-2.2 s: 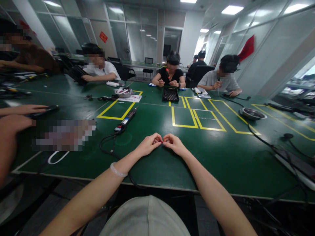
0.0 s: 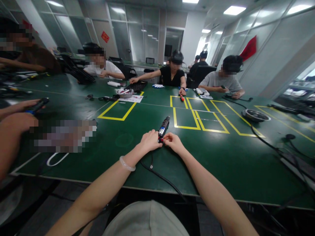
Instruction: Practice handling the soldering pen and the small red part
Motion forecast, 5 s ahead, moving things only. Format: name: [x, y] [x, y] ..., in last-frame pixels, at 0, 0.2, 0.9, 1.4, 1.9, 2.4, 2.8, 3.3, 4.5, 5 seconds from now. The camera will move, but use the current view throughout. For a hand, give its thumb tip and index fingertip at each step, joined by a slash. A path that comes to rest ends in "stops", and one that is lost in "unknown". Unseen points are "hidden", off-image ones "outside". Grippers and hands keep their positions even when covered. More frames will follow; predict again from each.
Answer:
black corded soldering pen with blue label: [163, 129] [163, 129] [162, 130] [163, 129] [151, 127] [119, 119] [119, 119] [120, 116] [118, 118] [118, 118]
left hand: [161, 144]/[158, 137] [162, 144]/[157, 137] [164, 143]/[159, 136] [164, 139]/[160, 134] [150, 138]/[148, 128] [121, 127]/[118, 122] [120, 129]/[118, 125] [125, 125]/[124, 124] [163, 140]/[164, 139] [133, 123]/[129, 115]

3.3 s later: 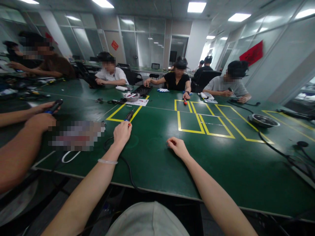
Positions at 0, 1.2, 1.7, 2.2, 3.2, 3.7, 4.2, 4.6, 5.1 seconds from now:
black corded soldering pen with blue label: [128, 118] [126, 120] [126, 120] [125, 121] [163, 132] stops
left hand: [132, 126]/[131, 125] [168, 142]/[168, 141] [139, 125]/[136, 118] [126, 131]/[121, 129] [163, 145]/[161, 134] [165, 147]/[163, 137] [165, 146]/[163, 136] [166, 144]/[163, 136] [165, 144]/[162, 135]

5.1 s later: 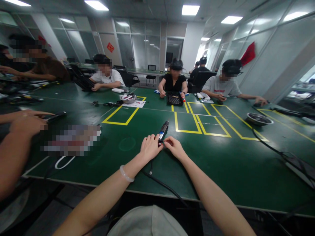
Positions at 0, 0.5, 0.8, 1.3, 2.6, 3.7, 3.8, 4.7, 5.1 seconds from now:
black corded soldering pen with blue label: [162, 133] [140, 127] [125, 123] [121, 123] [120, 123] [120, 123] [123, 122] [136, 127] [159, 130]
left hand: [163, 145]/[159, 136] [140, 137]/[136, 130] [125, 133]/[120, 128] [121, 134]/[119, 129] [165, 146]/[167, 134] [136, 128]/[133, 123] [126, 128]/[120, 124] [139, 135]/[134, 132] [160, 144]/[157, 136]

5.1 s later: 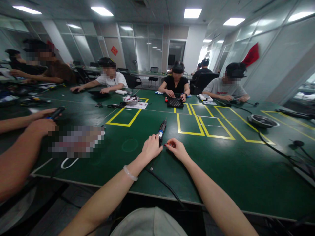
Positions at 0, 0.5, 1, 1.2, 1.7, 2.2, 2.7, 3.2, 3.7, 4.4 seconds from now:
black corded soldering pen with blue label: [161, 132] [167, 135] [167, 134] [167, 134] [166, 134] [166, 134] [148, 127] [131, 125] [131, 123] [129, 126]
left hand: [162, 146]/[159, 137] [165, 148]/[164, 138] [165, 148]/[164, 137] [165, 148]/[164, 137] [165, 148]/[164, 138] [165, 146]/[163, 136] [147, 137]/[145, 129] [131, 134]/[128, 127] [130, 130]/[128, 130] [168, 144]/[172, 139]

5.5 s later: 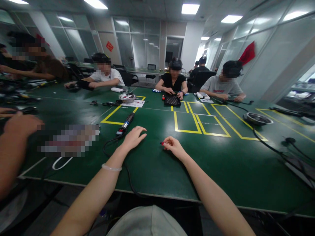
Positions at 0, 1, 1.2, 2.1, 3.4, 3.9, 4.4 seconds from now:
black corded soldering pen with blue label: [125, 125] [149, 129] [158, 132] [162, 134] [124, 122] stops
small red part: [162, 143] [160, 144] [160, 144] hidden hidden hidden [119, 132]
left hand: [146, 135]/[147, 132] [150, 143]/[146, 136] [157, 147]/[155, 139] [161, 149]/[159, 139] [124, 131]/[119, 126] [121, 133]/[118, 128] [121, 133]/[119, 131]

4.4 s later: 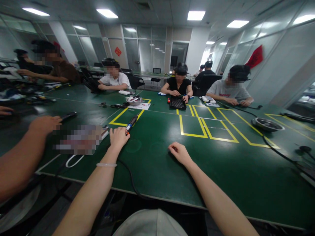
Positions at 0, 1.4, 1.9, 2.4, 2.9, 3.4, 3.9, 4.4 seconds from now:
black corded soldering pen with blue label: [130, 125] [130, 127] [130, 127] [131, 126] [146, 129] [169, 137] stops
small red part: [127, 133] [170, 147] [170, 145] [170, 146] [168, 147] [167, 146] hidden hidden
left hand: [129, 134]/[127, 133] [171, 149]/[170, 148] [167, 143]/[166, 142] [130, 135]/[125, 134] [148, 141]/[143, 136] [166, 152]/[163, 144] stops

